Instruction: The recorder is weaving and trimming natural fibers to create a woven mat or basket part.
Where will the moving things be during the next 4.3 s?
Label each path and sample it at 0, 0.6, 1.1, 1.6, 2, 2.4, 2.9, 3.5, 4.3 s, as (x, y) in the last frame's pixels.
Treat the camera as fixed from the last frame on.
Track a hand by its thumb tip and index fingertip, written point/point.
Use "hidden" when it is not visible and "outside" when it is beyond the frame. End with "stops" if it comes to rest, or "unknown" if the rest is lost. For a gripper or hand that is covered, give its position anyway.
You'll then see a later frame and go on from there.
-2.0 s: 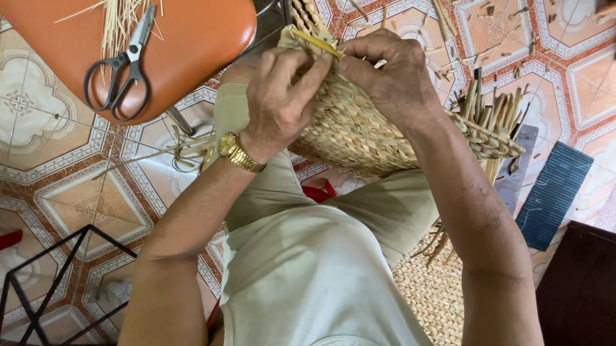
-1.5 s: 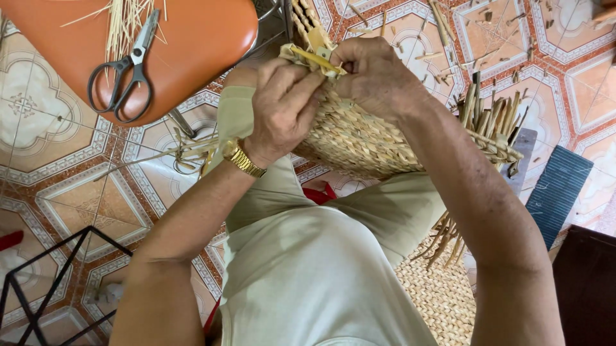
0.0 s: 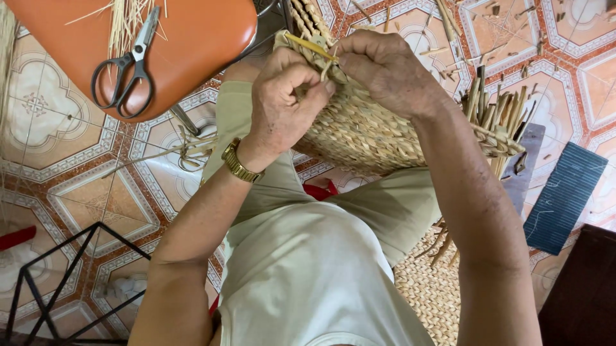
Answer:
woven fiber panel: (371, 125) (381, 118) (393, 123) stops
pale greenish fiber strand: hidden hidden (499, 151) (498, 151) (521, 174) (516, 164) (516, 166) (523, 167) (523, 167)
left hand: (331, 92)/(315, 89) (276, 98)/(278, 98) (187, 95)/(180, 98) unknown
right hand: (342, 60)/(336, 66) (506, 169)/(511, 165) (487, 184)/(487, 182) (487, 177)/(487, 176) (512, 189)/(511, 186) (488, 183)/(491, 182) (493, 184)/(492, 187) (495, 177)/(501, 176) (514, 187)/(506, 185)

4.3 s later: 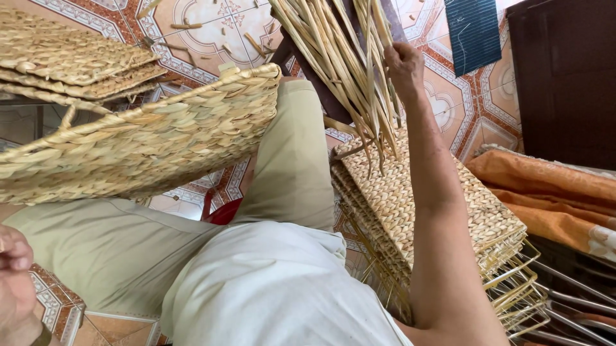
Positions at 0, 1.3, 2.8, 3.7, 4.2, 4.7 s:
woven fiber panel: (140, 144) (140, 144) (140, 144) (178, 156) (165, 168) (160, 166)
long flat pale fiber strand: hidden (371, 26) outside outside outside outside
left hand: outside/(8, 257) outside/(2, 239) (9, 271)/(19, 251) outside (25, 181)/(10, 188) (59, 215)/(51, 205)
right hand: (391, 46)/(386, 50) (371, 58)/(369, 62) (171, 197)/(163, 184) (65, 114)/(69, 115) (78, 153)/(75, 143) (81, 149)/(69, 143)

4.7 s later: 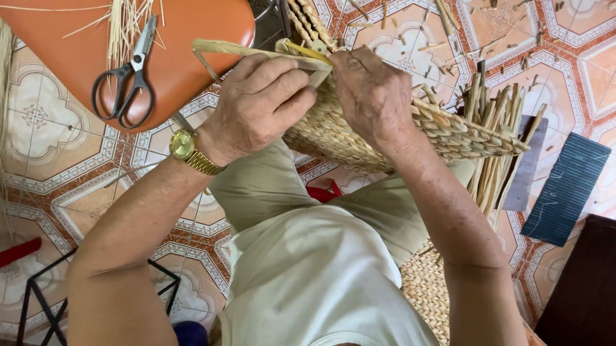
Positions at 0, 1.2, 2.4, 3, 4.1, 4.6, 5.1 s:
woven fiber panel: (380, 123) (367, 126) (366, 126) (370, 128) (368, 134) (366, 132) (370, 123)
long flat pale fiber strand: (226, 47) (226, 65) (232, 59) (227, 74) (238, 64) (239, 69) (286, 67)
left hand: (308, 100)/(314, 90) (298, 93)/(309, 69) (319, 78)/(310, 85) (312, 87)/(306, 95) (308, 90)/(307, 87) (302, 100)/(300, 99) (280, 75)/(269, 62)
right hand: (337, 68)/(334, 58) (325, 69)/(323, 61) (348, 76)/(328, 67) (360, 35)/(333, 50) (315, 96)/(332, 81) (321, 86)/(323, 73) (329, 71)/(328, 66)

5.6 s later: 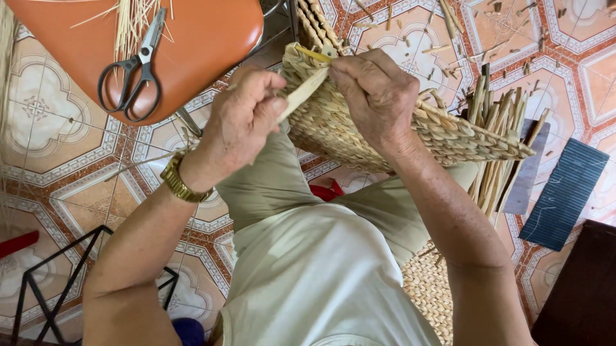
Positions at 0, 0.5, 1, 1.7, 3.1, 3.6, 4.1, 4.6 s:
woven fiber panel: (385, 125) (387, 130) (386, 124) (398, 110) (395, 115) (400, 103) (400, 123) (401, 119)
long flat pale fiber strand: (294, 100) (355, 13) (332, 37) (312, 60) hidden (386, 65) (404, 147) (337, 184)
left hand: (279, 98)/(282, 91) (355, 34)/(340, 40) (330, 34)/(341, 11) (306, 55)/(298, 52) (336, 61)/(357, 65) (349, 20)/(363, 21) (372, 63)/(356, 54) (324, 73)/(321, 71)
right hand: (334, 68)/(334, 65) (328, 76)/(332, 70) (327, 73)/(330, 68) (329, 72)/(336, 72) (357, 70)/(353, 66) (397, 64)/(405, 73) (371, 80)/(380, 109) (345, 62)/(346, 61)

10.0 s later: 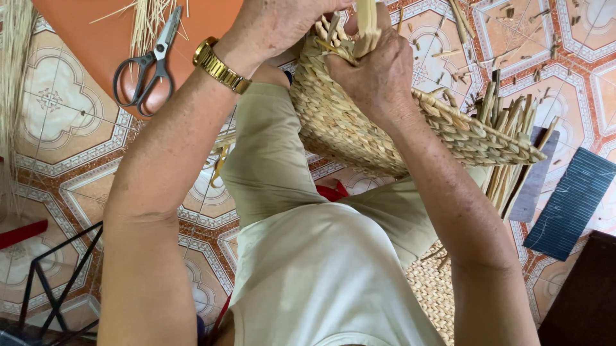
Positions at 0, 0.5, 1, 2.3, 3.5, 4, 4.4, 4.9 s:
long flat pale fiber strand: (367, 21) (369, 30) (378, 29) (383, 29) (323, 81) (311, 103) (309, 95) (305, 106)
right hand: (336, 56)/(353, 31) (335, 54)/(355, 41) (336, 53)/(352, 44) (333, 81)/(331, 58) (364, 62)/(359, 56) (356, 55)/(357, 62) (350, 67)/(351, 53) (344, 77)/(354, 67)

